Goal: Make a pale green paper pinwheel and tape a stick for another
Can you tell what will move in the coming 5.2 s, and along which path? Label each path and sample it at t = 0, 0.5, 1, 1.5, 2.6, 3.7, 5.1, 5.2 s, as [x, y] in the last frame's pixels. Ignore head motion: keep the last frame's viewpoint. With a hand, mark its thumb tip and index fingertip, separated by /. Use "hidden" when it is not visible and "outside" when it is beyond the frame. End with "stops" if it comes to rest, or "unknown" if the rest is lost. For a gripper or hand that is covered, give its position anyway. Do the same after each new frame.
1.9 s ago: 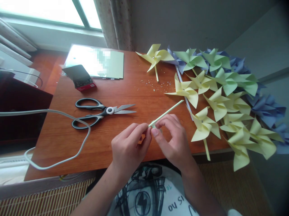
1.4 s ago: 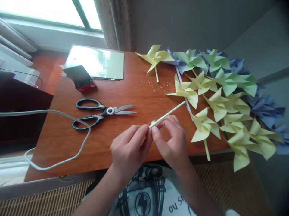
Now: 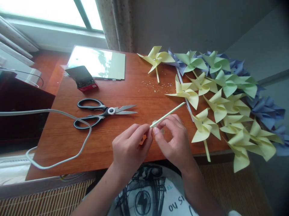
pale green rolled paper stick: [154, 124] [154, 124] [154, 124] [153, 124] [155, 125] [156, 126] [158, 129] [159, 130]
small roll of clear tape: [155, 124] [155, 123] [154, 123] [154, 123] [155, 123] [155, 124] [157, 129] [158, 130]
left hand: [151, 132]/[151, 130] [150, 131]/[151, 131] [150, 131]/[151, 130] [150, 132]/[150, 130] [150, 133]/[152, 131] [150, 135]/[153, 131] [158, 132]/[155, 145] [159, 133]/[156, 146]
right hand: [156, 129]/[158, 135] [156, 128]/[158, 134] [156, 128]/[157, 134] [156, 128]/[157, 134] [156, 128]/[156, 132] [157, 129]/[158, 134] [157, 133]/[152, 127] [158, 134]/[153, 130]

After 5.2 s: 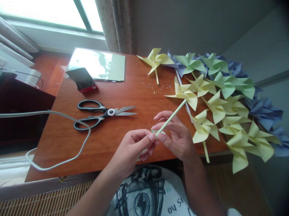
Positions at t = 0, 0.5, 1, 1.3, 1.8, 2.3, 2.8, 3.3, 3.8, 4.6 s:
pale green rolled paper stick: [158, 132] [155, 130] [154, 130] [157, 130] [154, 127] [153, 125] [148, 124] [142, 120] [141, 119] [142, 117]
small roll of clear tape: [157, 132] [162, 132] [163, 131] [161, 130] [162, 127] [161, 126] [155, 122] [151, 119] [151, 117] [155, 119]
left hand: [158, 134]/[155, 147] [157, 135]/[156, 145] [155, 131]/[157, 143] [156, 134]/[159, 146] [155, 129]/[153, 133] [156, 132]/[155, 133] [149, 128]/[151, 129] [144, 126]/[145, 126] [142, 124]/[145, 125] [143, 124]/[145, 123]
right hand: [157, 136]/[152, 131] [158, 139]/[152, 128] [162, 137]/[154, 125] [161, 134]/[153, 124] [157, 131]/[153, 122] [156, 130]/[153, 121] [151, 126]/[149, 119] [148, 123]/[146, 115] [147, 120]/[147, 115] [147, 125]/[150, 114]

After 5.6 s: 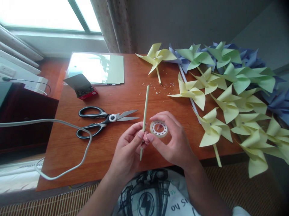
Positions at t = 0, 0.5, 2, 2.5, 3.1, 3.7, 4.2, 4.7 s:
small roll of clear tape: [159, 128] [160, 129] [162, 127] [162, 126] [161, 126] [160, 127] [158, 126] [154, 124]
left hand: [146, 131]/[147, 124] [146, 132]/[147, 125] [147, 135]/[147, 129] [149, 135]/[149, 129] [149, 134]/[147, 132] [149, 133]/[147, 133] [149, 131]/[148, 132] [147, 130]/[146, 129]
right hand: [148, 134]/[150, 123] [149, 135]/[151, 123] [153, 134]/[152, 122] [153, 129]/[153, 121] [152, 128]/[153, 122] stops

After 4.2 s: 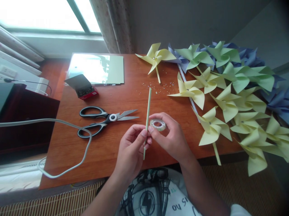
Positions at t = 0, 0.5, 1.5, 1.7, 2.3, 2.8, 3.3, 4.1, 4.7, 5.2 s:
pale green rolled paper stick: [147, 124] [145, 125] [140, 126] [135, 129] [125, 127] [132, 126] [124, 126] [115, 129] [122, 126] [126, 125]
small roll of clear tape: [158, 125] [154, 123] [148, 123] [143, 124] [133, 122] [140, 120] [133, 119] [126, 120] [131, 119] [135, 119]
black and grey scissors: [113, 117] [113, 117] [113, 117] [113, 117] [113, 117] [113, 117] [113, 117] [135, 122] [149, 120] [151, 121]
left hand: [149, 130]/[148, 131] [147, 130]/[146, 129] [142, 132]/[140, 125] [137, 133]/[135, 125] [127, 130]/[126, 123] [135, 128]/[133, 121] [125, 129]/[122, 121] [117, 133]/[114, 122] [124, 130]/[121, 121] [128, 131]/[125, 123]
right hand: [150, 127]/[149, 120] [149, 127]/[147, 121] [145, 125]/[144, 121] [146, 119]/[142, 117] [148, 118]/[144, 117] [150, 119]/[147, 119] [148, 119]/[144, 116] [127, 141]/[121, 130] [158, 135]/[146, 134] [152, 140]/[156, 123]

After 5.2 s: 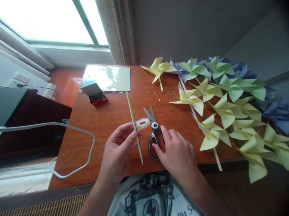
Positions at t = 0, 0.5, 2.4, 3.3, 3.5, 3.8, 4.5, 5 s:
pale green rolled paper stick: [135, 128] [134, 130] [140, 123] [146, 122] stops
small roll of clear tape: [143, 123] [143, 125] [151, 119] [159, 122] stops
black and grey scissors: [155, 126] [157, 119] [174, 148] [159, 141] stops
left hand: [137, 133]/[133, 126] [136, 135]/[133, 127] [143, 127]/[139, 121] [151, 131]/[148, 125] [154, 133]/[151, 127] stops
right hand: [156, 144]/[160, 128] [163, 138]/[164, 124] [199, 176]/[168, 160] [170, 156]/[158, 155] [171, 155]/[156, 155] [168, 156]/[157, 156] [172, 157]/[156, 156] [174, 156]/[157, 155]

